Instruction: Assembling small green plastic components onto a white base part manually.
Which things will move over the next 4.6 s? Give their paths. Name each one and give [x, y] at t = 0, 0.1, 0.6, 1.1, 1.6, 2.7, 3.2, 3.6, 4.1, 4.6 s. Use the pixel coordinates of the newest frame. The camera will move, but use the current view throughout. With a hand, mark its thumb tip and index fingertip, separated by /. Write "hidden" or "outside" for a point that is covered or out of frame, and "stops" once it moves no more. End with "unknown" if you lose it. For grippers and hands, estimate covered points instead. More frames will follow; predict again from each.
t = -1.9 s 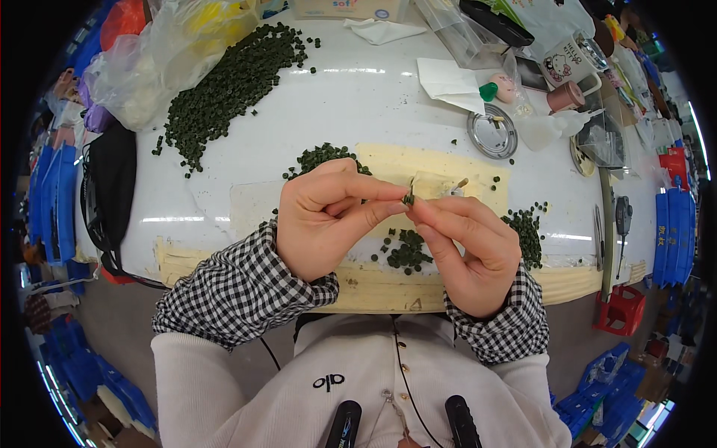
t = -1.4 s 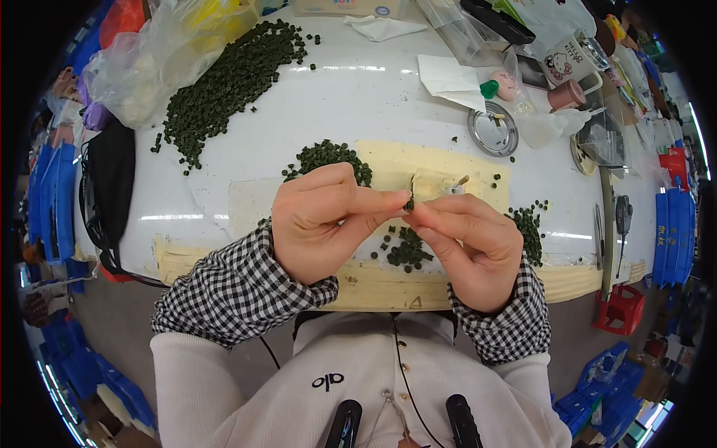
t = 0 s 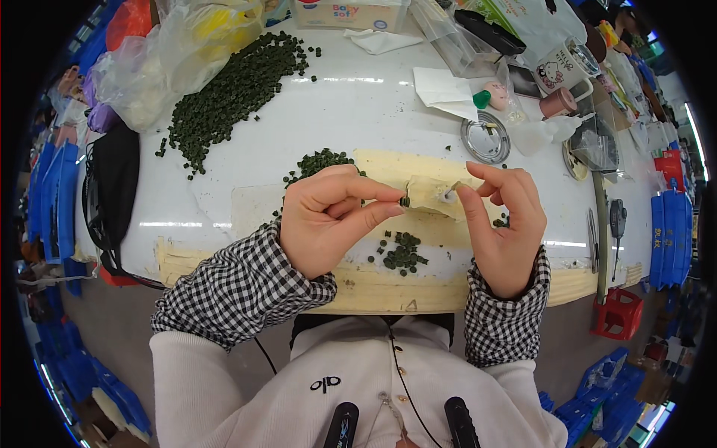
small dark green plastic component: [404, 202] [404, 204] [408, 216] [414, 228] [412, 225] [400, 201] [404, 201] [404, 200] [404, 200] [398, 201]
thin needle glue applicator: [454, 187] [454, 187] [458, 221] [440, 225] [480, 197] [452, 186] stops
left hand: [388, 217]/[396, 197] [388, 217]/[396, 197] [390, 229]/[399, 210] [391, 238]/[400, 222] [391, 235]/[400, 215] [386, 214]/[392, 197] [384, 216]/[392, 195] [384, 216]/[392, 195] [384, 215]/[394, 193] [377, 213]/[390, 188]
right hand: [465, 191]/[477, 171] [457, 191]/[467, 177] [479, 210]/[486, 203] [466, 212]/[462, 208] [489, 189]/[488, 187] [413, 240]/[403, 204] [418, 235]/[410, 199] [420, 233]/[410, 197] [421, 235]/[412, 199] [416, 236]/[405, 201]

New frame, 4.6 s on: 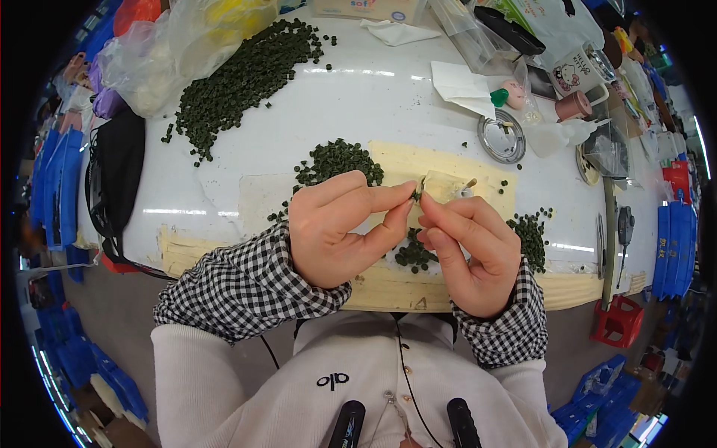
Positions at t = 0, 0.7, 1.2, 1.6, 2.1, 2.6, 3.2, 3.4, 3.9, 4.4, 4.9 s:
small dark green plastic component: [416, 196] [409, 201] [419, 193] [420, 197] [419, 198] [417, 252] hidden hidden hidden hidden hidden
small dark green plastic component: hidden hidden hidden hidden hidden hidden hidden hidden [421, 197] [421, 196] [426, 213]
left hand: [392, 207]/[409, 182] [383, 204]/[399, 190] [392, 204]/[409, 181] [396, 210]/[409, 184] [397, 212]/[408, 188] [408, 257]/[416, 245] [360, 144]/[382, 144] [378, 161]/[404, 175] [396, 189]/[417, 183] [402, 202]/[416, 189] [409, 220]/[419, 206]
right hand: [431, 233]/[423, 196] [418, 242]/[409, 205] [428, 235]/[422, 195] [436, 230]/[427, 194] [435, 232]/[426, 197] [530, 198]/[531, 192] [524, 201]/[528, 196] [506, 227]/[507, 210] [442, 226]/[433, 198] [444, 223]/[446, 195] [435, 227]/[434, 207]

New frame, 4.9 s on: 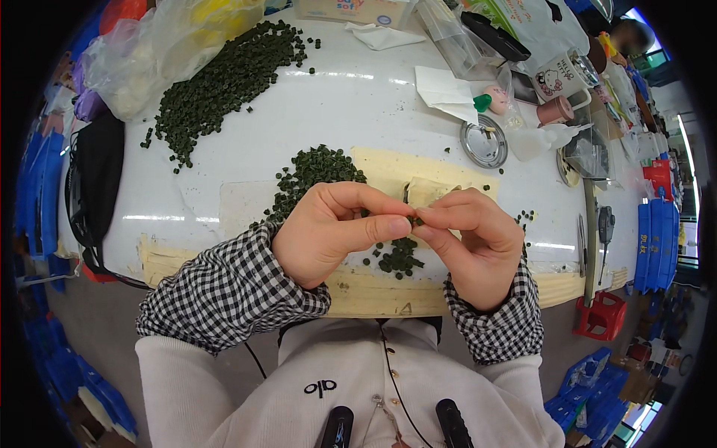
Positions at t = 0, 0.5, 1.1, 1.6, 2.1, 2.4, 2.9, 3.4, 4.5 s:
thin needle glue applicator: [456, 190] [456, 190] [456, 190] [456, 190] [456, 190] [456, 190] [454, 188] [442, 226] [454, 196]
small dark green plastic component: [411, 221] [411, 225] [404, 202] [402, 201] [402, 209] [405, 205] [405, 206] [412, 221] [410, 219]
left hand: [394, 227]/[405, 214] [398, 227]/[406, 219] [380, 217]/[392, 194] [381, 214]/[396, 193] [383, 219]/[397, 199] [384, 217]/[395, 195] [387, 219]/[397, 199] [391, 231]/[404, 213] [388, 230]/[401, 211]
right hand: [420, 233]/[419, 214] [422, 241]/[414, 219] [416, 232]/[408, 200] [417, 231]/[407, 201] [421, 237]/[408, 207] [430, 227]/[424, 199] [459, 197]/[466, 183] [463, 218]/[466, 206] [467, 190]/[476, 188]

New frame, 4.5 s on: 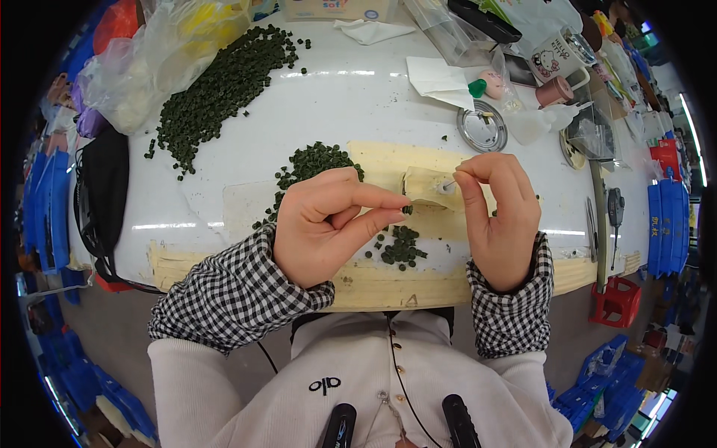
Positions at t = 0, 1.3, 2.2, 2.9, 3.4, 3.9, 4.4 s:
left hand: [386, 222]/[397, 202] [386, 225]/[395, 206] [386, 222]/[399, 205] [387, 236]/[391, 220] [328, 228]/[275, 173] [318, 197]/[288, 185] [315, 185]/[292, 185]
right hand: [465, 177]/[473, 174] [427, 242]/[411, 209] [421, 241]/[408, 208] [461, 211]/[462, 183] [464, 211]/[463, 187] [463, 212]/[461, 189] [463, 204]/[462, 182]

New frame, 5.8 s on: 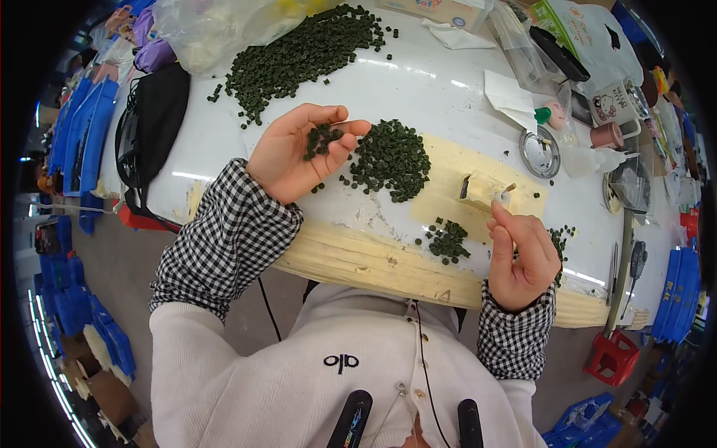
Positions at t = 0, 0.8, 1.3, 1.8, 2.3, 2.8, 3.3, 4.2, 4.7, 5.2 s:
handful of dark green plastic components: [322, 140] [365, 181] [399, 214] [431, 227] hidden hidden hidden hidden hidden hidden
left hand: [329, 99]/[343, 116] [361, 146]/[334, 160] [427, 179]/[449, 192] [457, 193]/[482, 212] [455, 198]/[476, 205] [454, 200]/[475, 201] [454, 206]/[473, 206] [459, 205]/[470, 209] stops
right hand: [499, 222]/[500, 201] [497, 222]/[498, 201] [555, 231]/[558, 228] [537, 238]/[543, 232] [535, 240]/[539, 234] [535, 240]/[540, 236] [541, 234]/[548, 232] [478, 225]/[488, 212] [481, 226]/[485, 204] [482, 224]/[485, 204]

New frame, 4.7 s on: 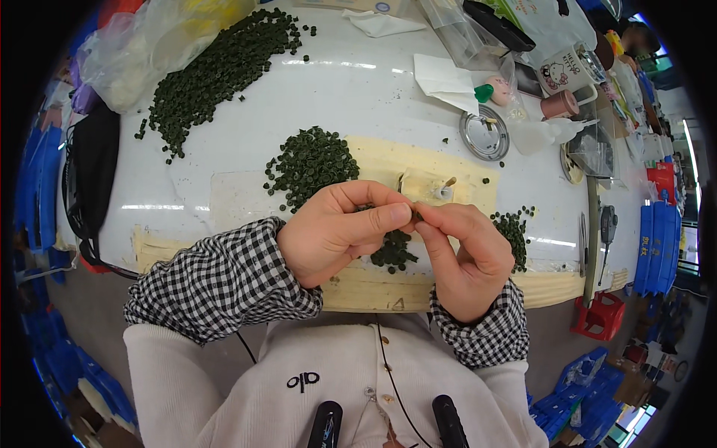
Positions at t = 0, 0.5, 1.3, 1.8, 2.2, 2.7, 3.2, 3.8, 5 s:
small dark green plastic component: [414, 216] [418, 216] [407, 198] [417, 219] [416, 215] [411, 204] [407, 204] [408, 205] [408, 212]
left hand: [392, 210]/[407, 211] [396, 210]/[402, 210] [388, 198]/[397, 196] [404, 224]/[406, 215] [394, 227]/[404, 208] [386, 214]/[401, 194] [386, 213]/[397, 197] [383, 216]/[396, 200] [384, 221]/[396, 205]
right hand: [422, 229]/[422, 207] [423, 227]/[423, 205] [414, 233]/[411, 192] [420, 232]/[421, 209] [422, 234]/[424, 211] [418, 232]/[416, 202] [417, 234]/[414, 201] [461, 190]/[471, 182] [474, 184]/[482, 180]

